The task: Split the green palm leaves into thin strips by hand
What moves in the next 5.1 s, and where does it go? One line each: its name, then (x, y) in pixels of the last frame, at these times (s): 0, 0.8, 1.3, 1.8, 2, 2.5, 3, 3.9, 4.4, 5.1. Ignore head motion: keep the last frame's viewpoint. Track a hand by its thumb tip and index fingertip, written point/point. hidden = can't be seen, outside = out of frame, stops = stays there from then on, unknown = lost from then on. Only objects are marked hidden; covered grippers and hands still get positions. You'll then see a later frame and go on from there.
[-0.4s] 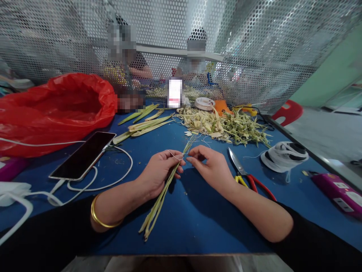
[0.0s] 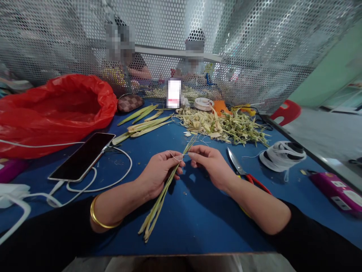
bundle of green palm leaf strips: (165, 189) (163, 190) (179, 192) (176, 198) (175, 200) (174, 203) (171, 205) (171, 197) stops
left hand: (184, 157)/(182, 158) (185, 159)/(184, 160) (185, 157)/(185, 159) (176, 145)/(171, 158) (178, 146)/(172, 160) (183, 148)/(177, 165) (184, 150)/(178, 165) (177, 150)/(174, 162) (179, 158)/(176, 162) (183, 161)/(179, 165)
right hand: (189, 155)/(189, 154) (189, 153)/(189, 159) (190, 153)/(192, 158) (188, 155)/(190, 160) (189, 153)/(190, 159) (186, 158)/(193, 166) (185, 160)/(192, 167) (183, 157)/(188, 165) (181, 162)/(185, 171) (182, 160)/(187, 169)

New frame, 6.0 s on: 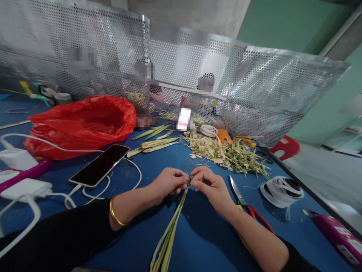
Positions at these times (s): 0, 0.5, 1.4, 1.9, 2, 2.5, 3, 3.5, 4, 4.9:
bundle of green palm leaf strips: (175, 219) (175, 222) (174, 216) (176, 223) (177, 222) (174, 222) (175, 220) (175, 213) (175, 204) (173, 207)
left hand: (192, 179)/(189, 184) (196, 186)/(194, 194) (192, 180)/(189, 179) (191, 185)/(191, 187) (189, 183)/(190, 185) (187, 179)/(186, 181) (190, 179)/(187, 182) (188, 174)/(184, 177) (184, 169)/(179, 172) (191, 173)/(186, 176)
right hand: (192, 182)/(193, 187) (191, 180)/(190, 179) (192, 187)/(196, 195) (193, 185)/(186, 182) (193, 184)/(187, 182) (191, 183)/(186, 181) (193, 180)/(193, 182) (199, 175)/(201, 182) (200, 172)/(205, 180) (192, 182)/(190, 179)

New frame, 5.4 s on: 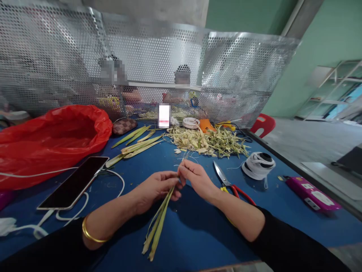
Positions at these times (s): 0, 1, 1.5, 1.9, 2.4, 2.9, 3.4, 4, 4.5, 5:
bundle of green palm leaf strips: (166, 204) (149, 166) (164, 134) (162, 135) (165, 138) (166, 142) (166, 143) (169, 147) (168, 143) (151, 175)
scissors with red and yellow handles: (230, 186) (230, 186) (228, 188) (215, 182) (198, 181) (197, 183) (193, 185) (197, 181) (201, 178) (215, 186)
left hand: (181, 178)/(184, 180) (177, 146)/(173, 152) (173, 135)/(169, 142) (172, 136)/(168, 143) (172, 137)/(172, 141) (174, 141)/(175, 144) (174, 141)/(175, 144) (176, 147)/(179, 152) (183, 145)/(179, 146) (174, 144)/(178, 143)
right hand: (179, 167)/(180, 176) (206, 185)/(201, 174) (232, 195)/(228, 181) (220, 183)/(206, 171) (216, 164)/(182, 168) (215, 164)/(182, 170) (210, 166)/(179, 173) (208, 164)/(182, 169) (201, 162)/(190, 168) (208, 166)/(204, 161)

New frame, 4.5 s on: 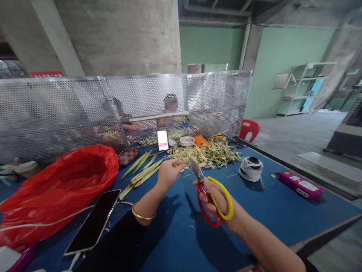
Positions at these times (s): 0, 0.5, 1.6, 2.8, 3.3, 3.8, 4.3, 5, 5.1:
bundle of green palm leaf strips: (174, 165) (167, 196) (168, 183) (182, 165) (168, 176) (178, 183) (180, 181) stops
scissors with red and yellow handles: (207, 189) (220, 194) (223, 191) stops
left hand: (186, 165)/(184, 166) (180, 166)/(183, 164) (177, 185)/(181, 177) (184, 187)/(186, 191) (172, 182)/(175, 184) (182, 189)/(184, 193) (186, 191)/(188, 196) stops
right hand: (204, 176)/(196, 183) (211, 178)/(207, 174) (180, 186)/(175, 189) (181, 178)/(183, 181) (178, 197)/(176, 200) (181, 178)/(179, 177) (180, 180)/(182, 182) (180, 177)/(182, 182) (181, 177)/(183, 182)

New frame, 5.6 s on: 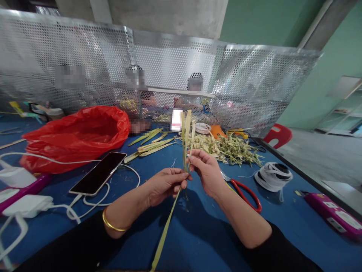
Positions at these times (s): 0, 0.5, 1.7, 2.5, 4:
bundle of green palm leaf strips: (186, 162) (175, 161) (183, 164) (182, 166) (181, 171)
left hand: (190, 174)/(191, 180) (181, 160)/(182, 165) (190, 171)/(188, 179) (190, 169)/(188, 178) (184, 165)/(187, 170)
right hand: (189, 157)/(189, 155) (189, 158)/(188, 161) (185, 163)/(187, 170) (186, 165)/(183, 170) (187, 163)/(186, 165)

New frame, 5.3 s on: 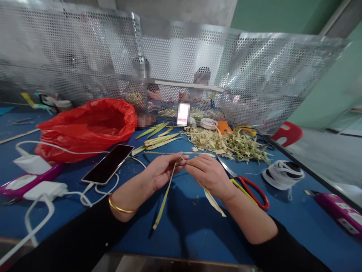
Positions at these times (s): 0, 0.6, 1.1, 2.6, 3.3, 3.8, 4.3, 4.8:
bundle of green palm leaf strips: (180, 161) (186, 162) (187, 164) (185, 159) (180, 158) (180, 159) (188, 180) (181, 169)
left hand: (181, 155)/(186, 157) (189, 159)/(190, 161) (191, 162)/(190, 166) (186, 155)/(189, 154) (183, 154)/(184, 155) (184, 155)/(185, 156) (202, 188)/(204, 190) (190, 163)/(188, 164)
right hand: (190, 170)/(184, 173) (196, 156)/(191, 154) (197, 156)/(194, 159) (190, 158)/(190, 162) (187, 169)/(192, 178) (190, 164)/(195, 173) (185, 170)/(187, 172) (186, 179)/(181, 181)

